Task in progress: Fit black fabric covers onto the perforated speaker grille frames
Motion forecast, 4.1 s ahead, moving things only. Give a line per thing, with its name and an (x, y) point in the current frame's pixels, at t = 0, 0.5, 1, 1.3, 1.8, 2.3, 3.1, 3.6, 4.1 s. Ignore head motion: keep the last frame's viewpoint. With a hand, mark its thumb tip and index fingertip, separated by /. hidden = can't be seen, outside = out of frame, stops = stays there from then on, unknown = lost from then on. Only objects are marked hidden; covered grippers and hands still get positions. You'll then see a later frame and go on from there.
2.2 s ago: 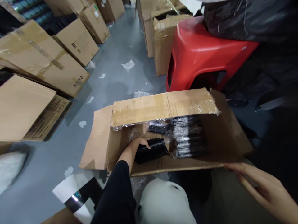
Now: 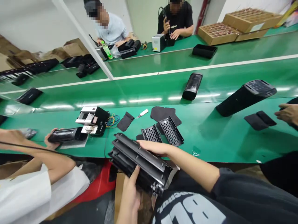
stack of black perforated grille frames: (140, 164) (145, 112) (148, 112) (149, 112) (149, 107) (151, 109) (151, 112) stops
small stack of black perforated grille frames: hidden hidden hidden hidden hidden hidden (170, 128) (156, 134) (171, 136)
black perforated grille frame: (152, 135) (152, 135) (152, 135) (152, 135) (152, 135) (152, 135) (152, 135) (155, 146) hidden
left hand: (138, 165)/(134, 160) (145, 111)/(147, 113) (149, 111)/(149, 115) (149, 112)/(148, 114) (139, 124)/(131, 123) (142, 127)/(133, 122) (144, 120)/(142, 115) (153, 142)/(147, 139) unknown
right hand: (139, 143)/(132, 143) (169, 106)/(163, 99) (154, 105)/(155, 101) (154, 105)/(154, 103) (156, 101)/(158, 100) (160, 105)/(162, 103) (180, 136)/(183, 137) (165, 146)/(168, 144) (178, 151)/(180, 143)

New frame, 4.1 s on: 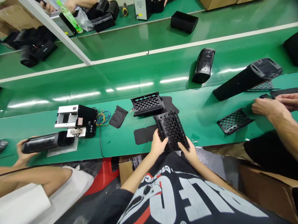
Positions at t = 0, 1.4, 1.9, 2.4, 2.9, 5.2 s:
small stack of black perforated grille frames: (171, 130) (178, 130) (178, 130) (178, 130) (179, 130) (176, 145)
black perforated grille frame: (171, 129) (178, 129) (178, 129) (178, 129) (179, 129) (175, 142)
black fabric cover: hidden hidden (162, 138) (198, 125) (194, 135) (187, 126)
pile of black fabric covers: (145, 134) (155, 144) (160, 145) (152, 141) (147, 142) (147, 142)
right hand: (179, 143)/(180, 135) (158, 146)/(160, 147) (170, 136)/(169, 139) (215, 115)/(211, 118) (207, 131)/(207, 135) (195, 130)/(193, 133)

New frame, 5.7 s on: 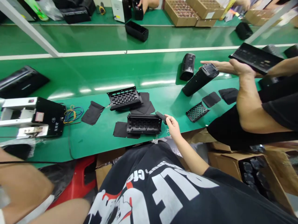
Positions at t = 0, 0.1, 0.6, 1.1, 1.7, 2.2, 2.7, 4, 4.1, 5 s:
black perforated grille frame: (144, 123) (144, 123) (144, 123) (144, 123) (144, 123) (145, 123) (146, 123) (143, 119) (143, 119) (169, 100)
black fabric cover: (161, 117) (161, 116) (159, 119) (148, 128) (145, 126) (145, 127) (146, 126) (144, 121) (144, 120) (169, 100)
right hand: (167, 118)/(166, 121) (168, 118)/(166, 120) (169, 117)/(163, 116) (167, 118)/(160, 121) (159, 125)/(156, 125) (157, 127)/(159, 129) (158, 126)/(162, 128) (159, 114)/(161, 120) (159, 114)/(161, 120) (177, 109)/(179, 111)

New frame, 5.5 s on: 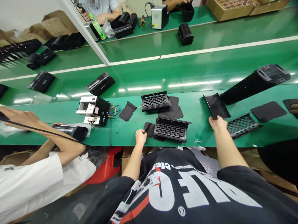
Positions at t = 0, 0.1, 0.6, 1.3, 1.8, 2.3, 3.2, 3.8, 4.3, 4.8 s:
black fabric cover: hidden hidden hidden hidden (145, 129) (170, 112) (180, 118) (170, 129) stops
pile of black fabric covers: (150, 130) (150, 130) (150, 133) (146, 134) (144, 129) (148, 121) (145, 127) stops
left hand: (146, 134)/(144, 132) (146, 133)/(144, 130) (149, 132)/(148, 134) (146, 134)/(145, 136) (141, 130)/(140, 131) (140, 122)/(139, 125) (168, 126)/(174, 123) (157, 123)/(162, 121) (159, 128)/(159, 127) (156, 129)/(156, 127)
right hand: (216, 118)/(217, 117) (213, 117)/(214, 116) (180, 123)/(180, 119) (147, 135)/(149, 134) (149, 125)/(149, 128) (184, 105)/(183, 108) (195, 112)/(187, 113) (188, 122)/(187, 120) (182, 130)/(184, 130) (183, 129)/(186, 128)

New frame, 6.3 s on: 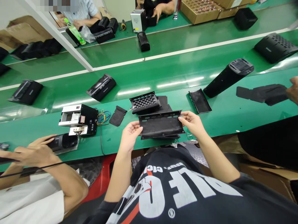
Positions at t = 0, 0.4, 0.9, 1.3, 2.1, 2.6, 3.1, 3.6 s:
black perforated grille frame: (161, 124) (161, 124) (186, 113) (187, 106) stops
black fabric cover: (161, 126) (161, 125) (186, 113) (187, 106) stops
black fabric cover: hidden hidden hidden hidden (146, 128) (160, 121) (187, 121) (184, 120)
left hand: (143, 128)/(139, 123) (143, 127)/(140, 123) (137, 124)/(136, 122) (133, 132)/(128, 131) (151, 130)/(147, 128) (134, 123)/(135, 126) (133, 128)/(132, 129) (144, 133)/(140, 125)
right hand: (179, 118)/(181, 116) (180, 118)/(180, 117) (199, 121)/(199, 122) (191, 116)/(192, 118) (150, 135)/(152, 133) (171, 120)/(172, 122) (198, 114)/(198, 117) (190, 113)/(182, 114)

